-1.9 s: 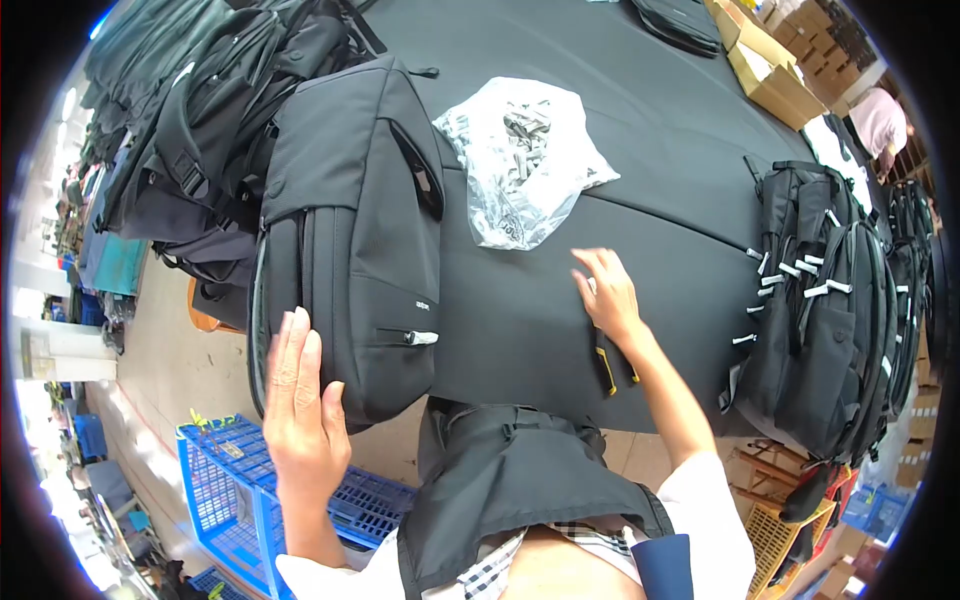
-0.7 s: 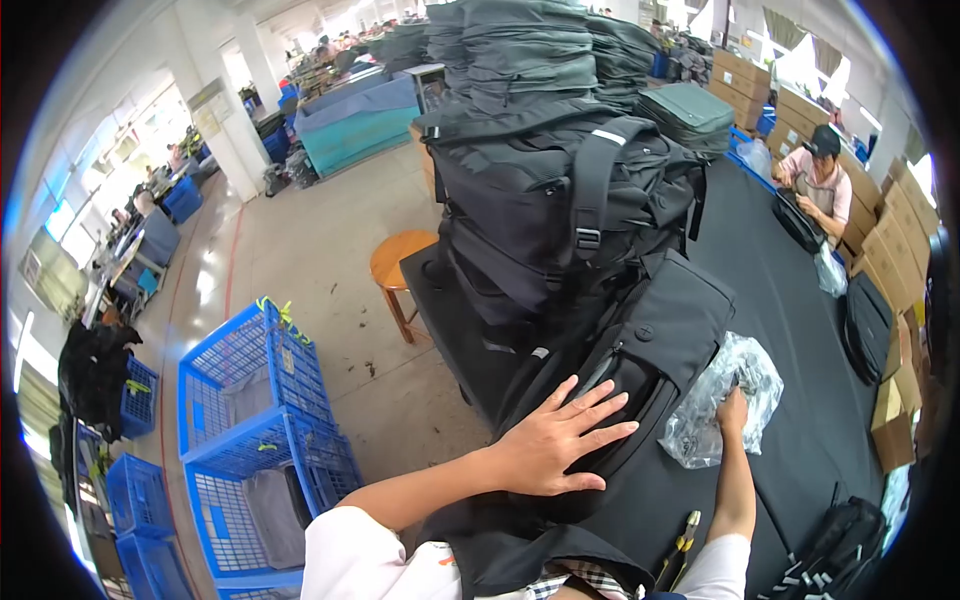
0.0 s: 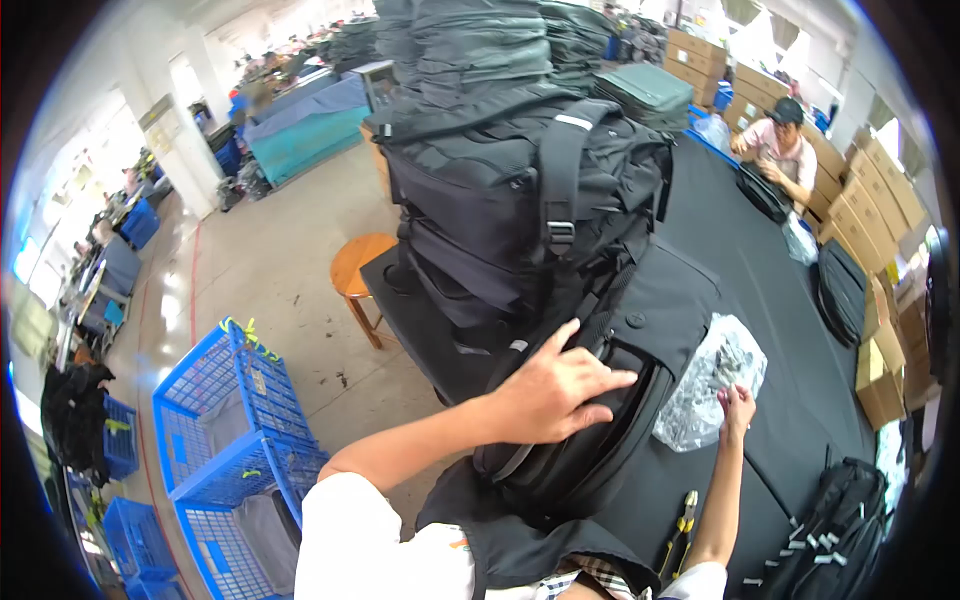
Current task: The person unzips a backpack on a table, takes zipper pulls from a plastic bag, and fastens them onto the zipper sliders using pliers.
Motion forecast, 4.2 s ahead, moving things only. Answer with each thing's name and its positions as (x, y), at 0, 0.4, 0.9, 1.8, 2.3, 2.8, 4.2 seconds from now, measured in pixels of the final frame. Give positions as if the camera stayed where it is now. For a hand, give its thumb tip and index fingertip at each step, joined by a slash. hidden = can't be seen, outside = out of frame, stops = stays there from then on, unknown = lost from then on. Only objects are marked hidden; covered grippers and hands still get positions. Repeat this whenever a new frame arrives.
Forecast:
black backpack: (607, 375) (634, 388) (658, 411) (630, 415) (616, 418) (614, 418) (625, 382)
white wrapped zipper pull: hidden (674, 377) (685, 385) (679, 415) hidden hidden hidden
left hand: (605, 417)/(629, 377) (656, 385)/(684, 357) (672, 379)/(680, 372) (719, 311)/(731, 285) (718, 316)/(730, 287) unknown
right hand: (731, 384)/(732, 381) (695, 379)/(691, 374) (707, 398)/(698, 390) (696, 386)/(682, 383) (654, 415)/(665, 391) (635, 385)/(645, 383) (590, 332)/(588, 328)

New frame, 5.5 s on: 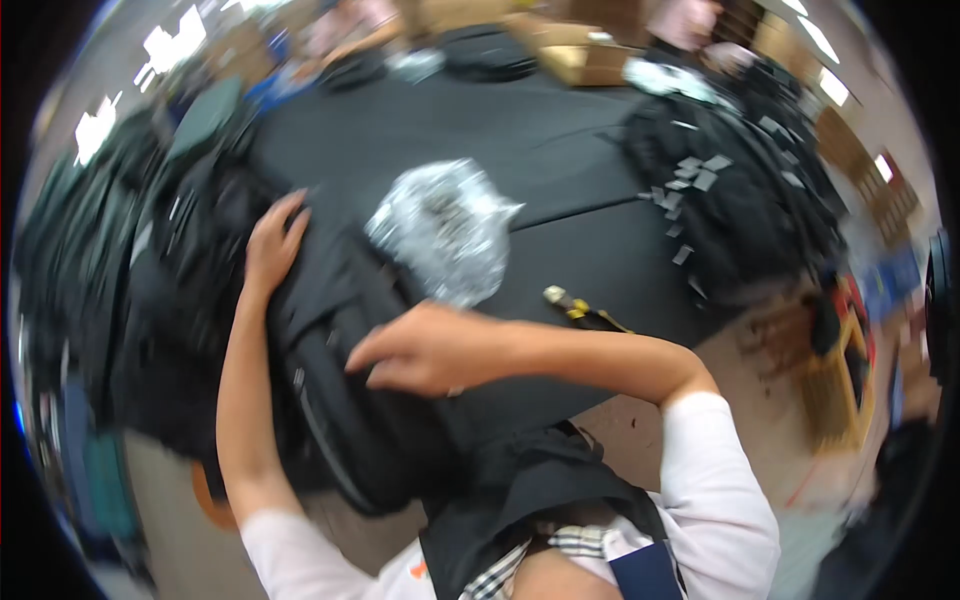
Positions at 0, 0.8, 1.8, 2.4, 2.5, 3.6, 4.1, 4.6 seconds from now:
black backpack: (353, 352) (332, 355) (380, 347) (422, 327) (421, 321) (411, 318) (416, 312) (418, 311)
left hand: (302, 214)/(299, 194) (419, 453)/(361, 431) (420, 350)/(415, 338) (464, 345)/(447, 343) (465, 348)/(451, 346) (478, 361)/(460, 351) (481, 362)/(462, 351) (467, 363)/(454, 353)
right hand: (381, 368)/(359, 347) (384, 373)/(381, 363) (494, 302)/(499, 305) (494, 306)/(499, 301) (496, 309)/(500, 306) (498, 328)/(480, 302) (480, 332)/(461, 311) (491, 338)/(480, 329)

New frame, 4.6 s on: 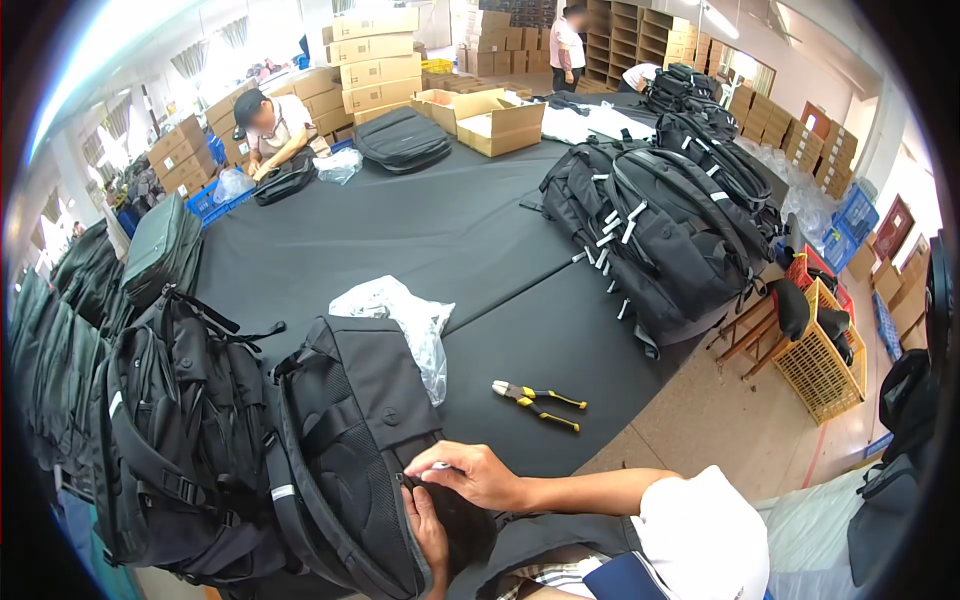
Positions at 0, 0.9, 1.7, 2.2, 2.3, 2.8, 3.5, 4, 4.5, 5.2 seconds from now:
yellow and black pliers: (535, 400) (535, 400) (535, 400) (535, 400) (535, 400) (535, 403) (489, 497) (477, 489) (472, 481) (461, 479)
white wrapped zipper pull: (439, 466) (409, 469) (408, 478) stops
right hand: (424, 476)/(413, 469) (403, 484)/(401, 475) (419, 528)/(396, 499) (518, 439)/(511, 406) (542, 430)/(544, 391) (551, 426)/(534, 410) (536, 529)/(496, 517) (529, 521)/(488, 504) (531, 514)/(482, 501) (506, 512)/(473, 502)

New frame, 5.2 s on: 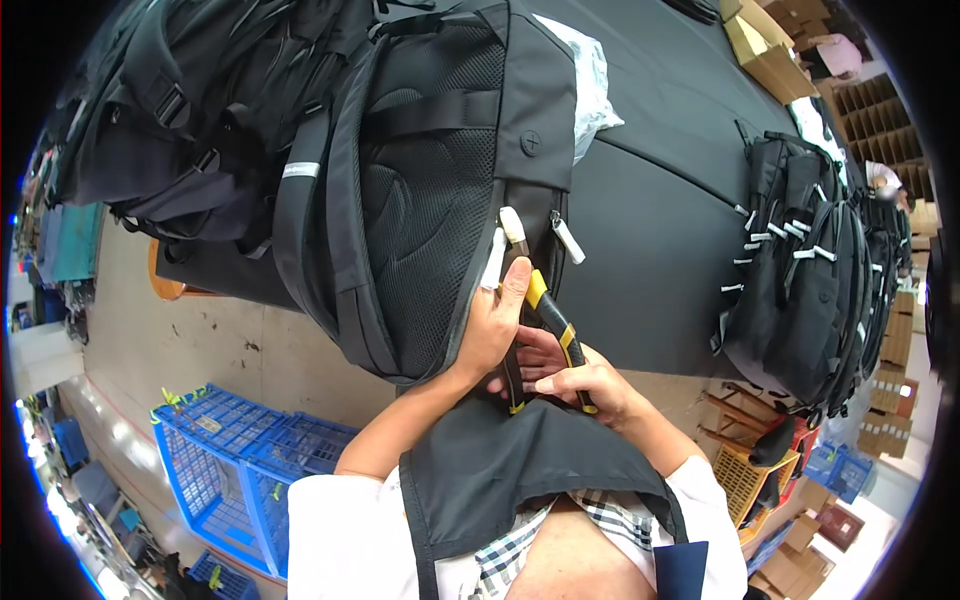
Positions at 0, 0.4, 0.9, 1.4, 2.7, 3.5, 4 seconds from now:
black backpack: (435, 187) (420, 196) (417, 193) (424, 188) (445, 179) (450, 183) (476, 171)
yellow and black pliers: (534, 303) (520, 306) (540, 338) (547, 319) (569, 301) (584, 305) (635, 299)
left hand: (522, 262)/(524, 243) (520, 265)/(522, 247) (520, 249)/(501, 230) (482, 244)/(490, 246) (484, 251)/(488, 256) (482, 251)/(478, 246) (437, 229)/(423, 203)
right hand: (547, 386)/(507, 331) (527, 393)/(485, 338) (572, 427)/(527, 355) (551, 404)/(535, 334) (584, 377)/(532, 330) (587, 391)/(530, 336) (613, 352)/(607, 300)

